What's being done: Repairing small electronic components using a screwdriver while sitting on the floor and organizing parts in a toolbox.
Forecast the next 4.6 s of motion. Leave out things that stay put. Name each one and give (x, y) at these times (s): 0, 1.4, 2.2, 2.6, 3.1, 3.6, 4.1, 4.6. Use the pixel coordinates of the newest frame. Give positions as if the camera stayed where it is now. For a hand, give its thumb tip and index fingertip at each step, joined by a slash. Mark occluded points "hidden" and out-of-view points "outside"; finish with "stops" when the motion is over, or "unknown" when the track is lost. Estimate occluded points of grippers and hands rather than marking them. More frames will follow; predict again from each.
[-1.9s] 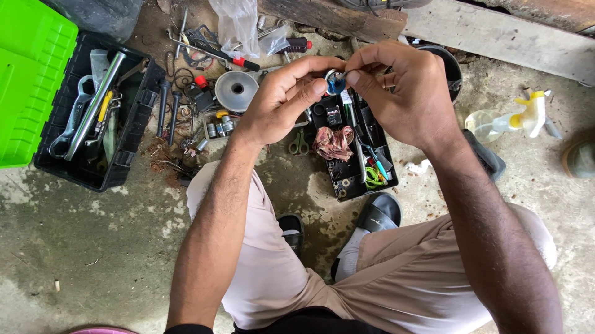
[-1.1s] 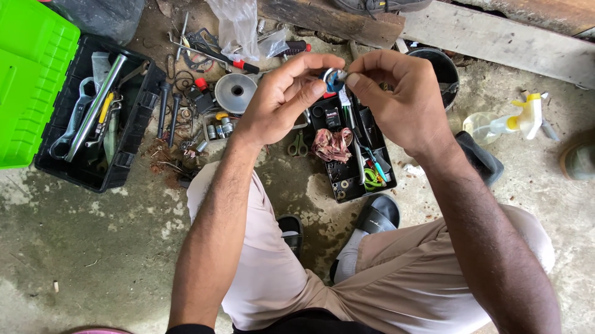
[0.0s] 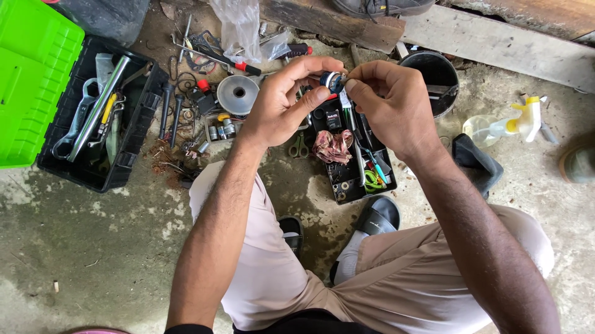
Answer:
small round blue component: (332, 81) (327, 88) (323, 89) (326, 91) (321, 73) (318, 77) (323, 88) (309, 104)
small whitish scrap: (344, 80) (338, 90) (336, 92) (337, 94) (335, 76) (339, 70) (330, 83) (321, 90)
left hand: (326, 90)/(336, 67) (327, 92)/(336, 77) (325, 94)/(333, 82) (327, 96)/(336, 81) (318, 82)/(325, 60) (303, 78)/(317, 63) (310, 80)/(321, 70) (306, 73)/(321, 76)
right hand: (349, 83)/(347, 89) (338, 94)/(338, 97) (337, 95)/(340, 97) (337, 99)/(337, 100) (341, 88)/(343, 86) (342, 78)/(345, 74) (338, 82)/(338, 82) (328, 90)/(330, 87)

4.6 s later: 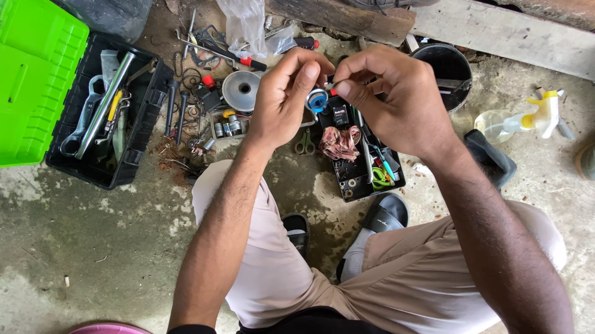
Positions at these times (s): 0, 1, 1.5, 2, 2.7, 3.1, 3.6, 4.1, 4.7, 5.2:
small round blue component: (317, 100) (311, 92) (311, 94) (313, 97) hidden hidden (316, 81) (319, 75) (325, 81) (324, 81)
small whitish scrap: (329, 85) (318, 90) hidden hidden hidden hidden (326, 96) (334, 68) (334, 68) (333, 73)
left hand: (314, 67)/(329, 70) (302, 55)/(319, 73) (307, 62)/(312, 76) (319, 70)/(314, 76) (324, 73)/(315, 77) (326, 76)/(316, 77) (311, 59)/(311, 66) (304, 58)/(309, 59) (317, 92)/(313, 72) (314, 88)/(314, 73)
right hand: (337, 85)/(339, 82) (330, 91)/(325, 90) (331, 92)/(328, 93) (327, 99)/(325, 105) (320, 102)/(323, 111) (318, 104)/(326, 113) (324, 95)/(327, 100) (336, 71)/(337, 82) (338, 80)/(340, 59) (343, 76)/(339, 77)

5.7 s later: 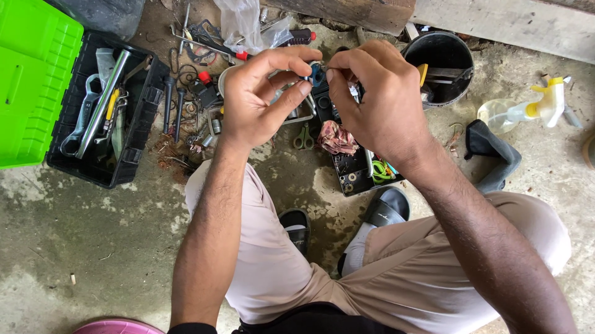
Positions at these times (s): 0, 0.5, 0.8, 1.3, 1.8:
small round blue component: (316, 75) (322, 74) (323, 72) (324, 71) (379, 54)
left hand: (308, 83)/(305, 75) (313, 83)/(313, 77) (316, 83)/(316, 76) (318, 80)/(317, 76) (369, 69)/(363, 64)
right hand: (337, 69)/(333, 69) (340, 72)/(336, 73) (340, 73)/(340, 82) (342, 72)/(341, 80) (389, 68)/(393, 79)

